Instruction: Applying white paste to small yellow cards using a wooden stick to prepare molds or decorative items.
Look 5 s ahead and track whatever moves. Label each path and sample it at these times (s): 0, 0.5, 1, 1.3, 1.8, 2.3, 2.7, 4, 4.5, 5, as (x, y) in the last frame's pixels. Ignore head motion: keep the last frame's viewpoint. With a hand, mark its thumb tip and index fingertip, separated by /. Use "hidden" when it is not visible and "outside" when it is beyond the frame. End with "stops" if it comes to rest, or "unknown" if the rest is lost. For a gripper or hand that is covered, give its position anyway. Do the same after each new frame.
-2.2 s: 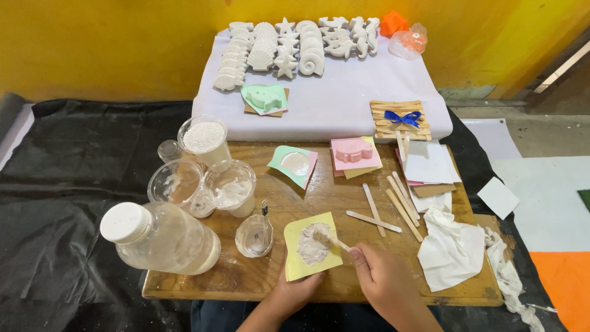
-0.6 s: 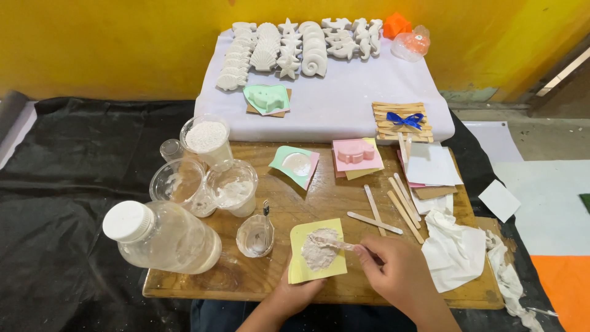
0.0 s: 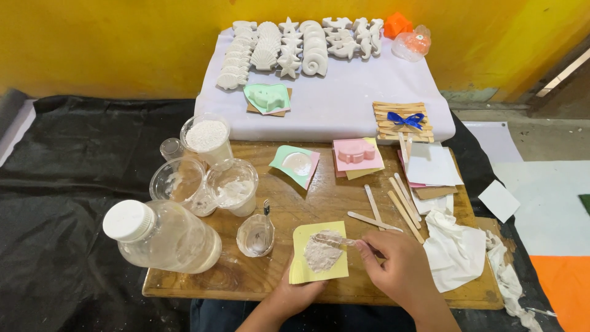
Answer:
right hand: (358, 244)/(371, 261) (354, 245)/(371, 266) (353, 245)/(370, 265) (356, 242)/(374, 262) (358, 244)/(375, 263) (352, 250)/(373, 270) (357, 248)/(376, 269) (363, 235)/(369, 249) (361, 240)/(377, 259) (356, 244)/(371, 264)

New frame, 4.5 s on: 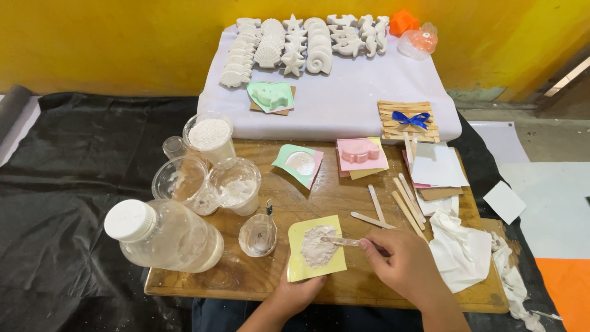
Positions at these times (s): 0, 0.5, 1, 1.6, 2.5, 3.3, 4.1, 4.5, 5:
paste-coated wooden stick: (346, 242) (340, 242) (343, 239) (339, 239) (345, 238) (339, 244) (337, 242) (342, 249) (346, 255)
right hand: (365, 242)/(381, 261) (360, 245)/(375, 266) (359, 253)/(371, 270) (372, 257)/(358, 245) (367, 250)/(361, 243) (369, 259)/(356, 252) (370, 258)/(360, 257) (363, 260)/(367, 269) (359, 260)/(373, 279)

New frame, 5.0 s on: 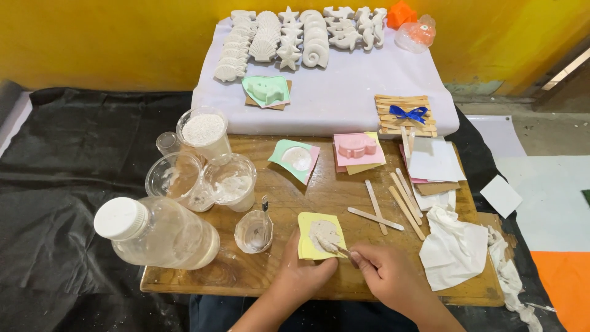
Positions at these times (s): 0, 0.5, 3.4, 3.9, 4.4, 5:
yellow mold filled with white paste: (321, 236) (321, 233) hidden (292, 272) (313, 261) (322, 263)
paste-coated wooden stick: (341, 250) (342, 253) (184, 166) (215, 133) (322, 238) (334, 265)
right hand: (354, 255)/(368, 274) (355, 256)/(362, 277) (200, 157)/(205, 158) (245, 139)/(234, 138) (350, 240)/(340, 232) (372, 263)/(353, 258)

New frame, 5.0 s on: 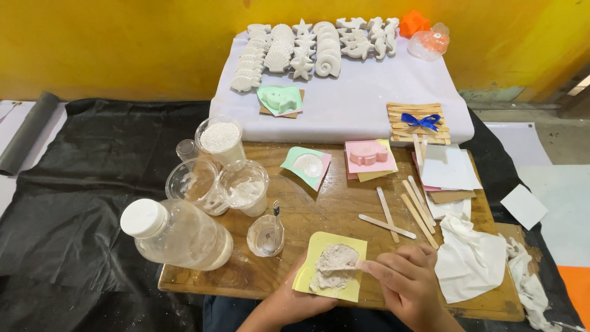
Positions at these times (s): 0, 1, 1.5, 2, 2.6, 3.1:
yellow mold filled with white paste: (332, 266) (331, 277) (332, 274) (332, 272) (332, 256) (330, 255)
paste-coated wooden stick: (343, 267) (353, 266) (355, 258) (360, 263) (341, 274) (347, 266)
left hand: (342, 292)/(335, 248) (340, 309)/(345, 261) unknown
right hand: (381, 267)/(362, 262) (388, 263)/(372, 264) (387, 253)/(375, 257) (392, 261)/(383, 267) (367, 280)/(362, 272) (375, 267)/(363, 261)

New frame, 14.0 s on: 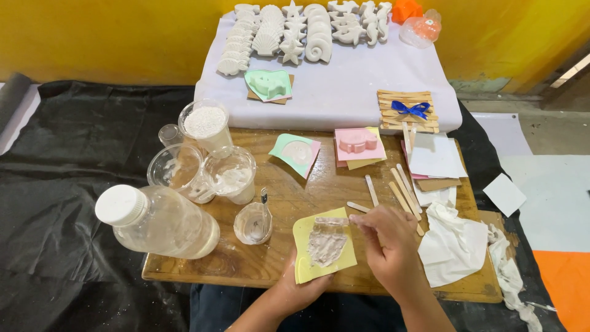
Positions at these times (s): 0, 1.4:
paste-coated wooden stick: (336, 220) (343, 237)

